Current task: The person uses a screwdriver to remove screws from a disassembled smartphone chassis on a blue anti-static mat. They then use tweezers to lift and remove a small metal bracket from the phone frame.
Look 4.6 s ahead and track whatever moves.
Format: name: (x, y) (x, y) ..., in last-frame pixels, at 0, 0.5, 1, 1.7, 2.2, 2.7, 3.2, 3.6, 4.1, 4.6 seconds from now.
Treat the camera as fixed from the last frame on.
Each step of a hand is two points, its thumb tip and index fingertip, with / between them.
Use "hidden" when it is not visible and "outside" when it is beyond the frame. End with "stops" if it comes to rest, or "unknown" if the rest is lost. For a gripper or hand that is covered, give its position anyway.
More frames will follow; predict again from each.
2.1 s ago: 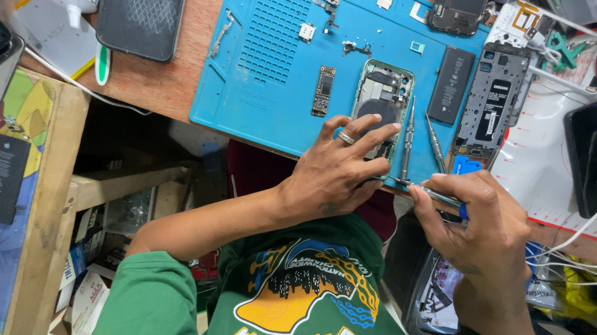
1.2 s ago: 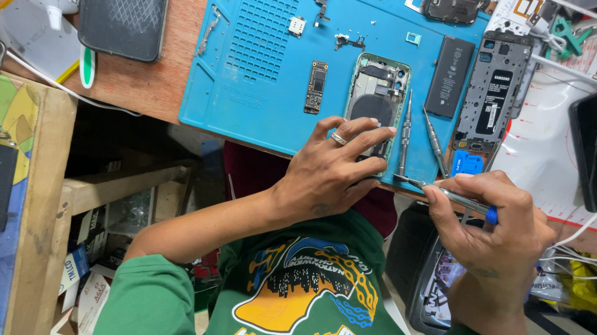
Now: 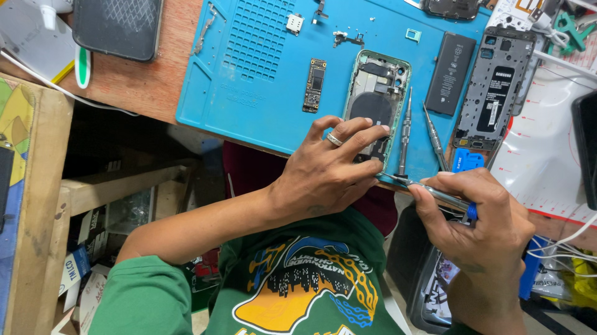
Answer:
blue-capped precision screwdriver: (429, 191) (424, 189) (417, 189) (410, 189) (410, 186) (408, 186) (449, 194) (444, 191) (456, 192) (462, 177)
left hand: (374, 180)/(373, 168) (373, 180)/(372, 168) (371, 182)/(369, 170) (371, 183)/(367, 172) (371, 182)/(368, 173) (371, 181)/(367, 170) (369, 184)/(370, 167) (374, 183)/(373, 170) (375, 182)/(377, 168) (358, 182)/(362, 154)
right hand: (413, 185)/(454, 176) (409, 183)/(447, 174) (400, 188)/(431, 173) (394, 195)/(410, 172) (403, 184)/(413, 160) (393, 184)/(416, 175) (428, 190)/(475, 176) (427, 187)/(471, 174) (440, 191)/(489, 179) (452, 176)/(487, 178)

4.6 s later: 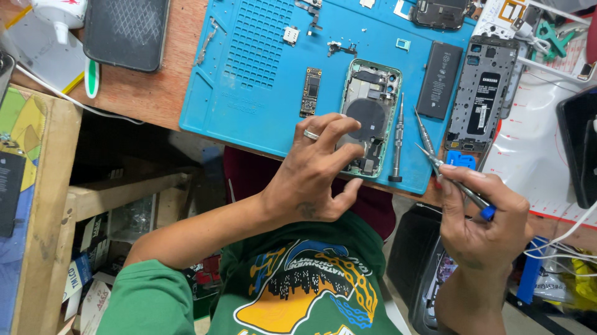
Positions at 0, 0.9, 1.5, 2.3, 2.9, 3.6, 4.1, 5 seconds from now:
blue-capped precision screwdriver: (451, 178) (426, 166) (422, 164) (429, 161) (378, 167) (197, 123) (208, 122) (390, 157)
left hand: (354, 185)/(356, 157) (359, 183)/(357, 160) (358, 184)/(356, 161) (359, 186)/(353, 164) (227, 141)/(217, 136) (197, 138)/(188, 131) (201, 137)/(192, 131) (335, 175)/(323, 148)
right hand: (442, 177)/(475, 178) (420, 174)/(431, 176) (419, 173)/(427, 178) (436, 168)/(443, 165) (409, 173)/(444, 172) (237, 117)/(243, 109) (242, 117)/(251, 109) (428, 154)/(435, 146)

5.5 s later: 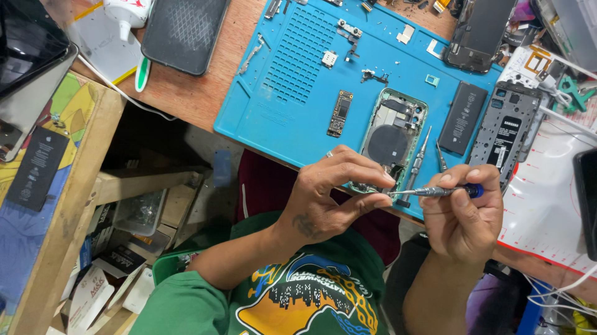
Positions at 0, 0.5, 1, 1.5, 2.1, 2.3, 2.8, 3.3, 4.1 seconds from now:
blue-capped precision screwdriver: (433, 192) (446, 190) (462, 193) (454, 181) (456, 177) stops
red-capped precision screwdriver: (443, 166) (443, 166) (443, 166) (443, 166) (443, 166) (457, 179) (484, 181) (511, 223) (443, 211)
left hand: (390, 205)/(387, 182) (394, 192)/(390, 178) (380, 171)/(379, 163) (381, 172)/(379, 164) (379, 172)/(376, 165) (379, 172)/(376, 165) (377, 171)/(375, 164) (375, 177)/(376, 170) (376, 188)/(373, 179)
right hand: (462, 195)/(468, 185) (470, 197)/(478, 192) (449, 201)/(464, 203) (436, 190)/(447, 183) (452, 192)/(461, 193) (452, 188)/(460, 191) (478, 186)/(487, 190) (519, 245)/(524, 232) (451, 213)/(489, 210)

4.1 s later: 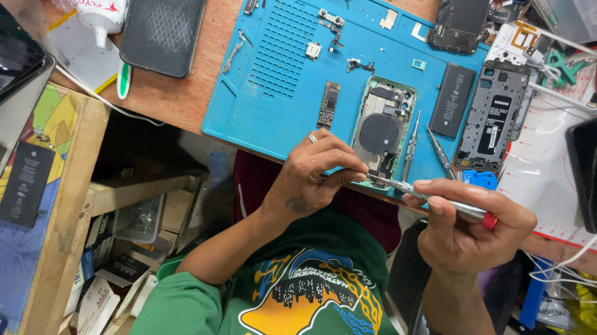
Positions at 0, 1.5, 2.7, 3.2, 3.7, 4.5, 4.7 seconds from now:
red-capped precision screwdriver: (429, 197) (430, 190) (424, 195) (425, 191) (419, 191) (407, 182) (403, 182)
left hand: (364, 179)/(361, 169) (364, 177)/(360, 171) (362, 180)/(361, 172) (363, 179)/(372, 160) (342, 159)/(362, 146) (342, 161)/(360, 149) (342, 162)/(361, 151)
right hand: (440, 198)/(478, 193) (423, 187)/(476, 181) (406, 196)/(465, 188) (410, 191)/(466, 183) (402, 188)/(446, 173) (398, 186)/(420, 157) (391, 178)/(408, 154)

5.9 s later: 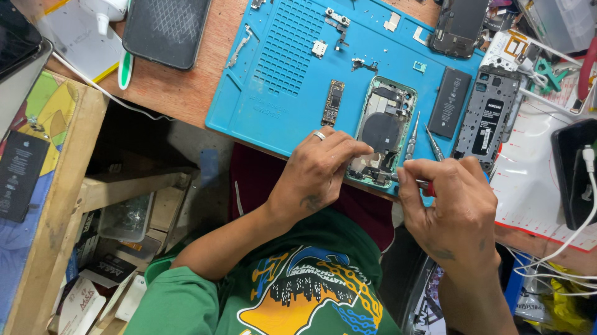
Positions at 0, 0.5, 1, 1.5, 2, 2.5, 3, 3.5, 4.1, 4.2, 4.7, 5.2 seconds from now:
red-capped precision screwdriver: (406, 179) (404, 179) (409, 180) (457, 184) (435, 169) (433, 164) (433, 159) stops
small thin metal bracket: (240, 47) (240, 47) (240, 47) (240, 47) (240, 47) (240, 47) (240, 47) (240, 34) (238, 32) (237, 31) stops
left hand: (346, 160)/(366, 149) (345, 160)/(366, 149) (345, 161)/(365, 149) (347, 154)/(365, 139) (349, 154)/(367, 141) (349, 155)/(365, 140) (254, 87)/(253, 79) (230, 57)/(226, 44) (229, 57)/(221, 38) (228, 55)/(220, 38) (224, 54)/(219, 44) (222, 54)/(219, 42)
right hand: (399, 168)/(413, 168) (388, 178)/(409, 169) (396, 185)/(422, 170) (455, 194)/(472, 199) (429, 183)/(432, 175) (425, 166)/(434, 159) (425, 164)/(439, 163) stops

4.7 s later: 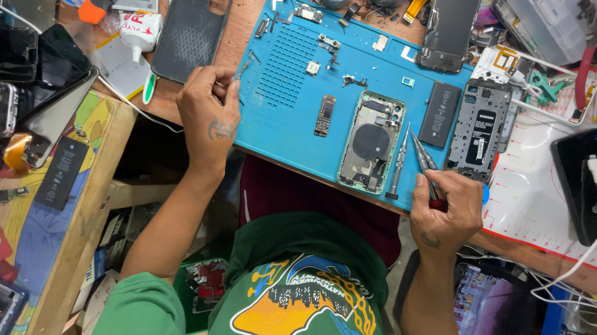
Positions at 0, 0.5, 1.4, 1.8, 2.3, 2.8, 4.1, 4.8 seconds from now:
small thin metal bracket: (244, 66) (246, 63) (290, 98) (352, 165) (365, 179) stops
left hand: (237, 83)/(233, 76) (235, 83)/(233, 74) (276, 114)/(273, 100) (336, 172)/(339, 161) (347, 185)/(356, 176) (348, 182)/(357, 174) (351, 184)/(362, 176) (356, 188)/(367, 186)

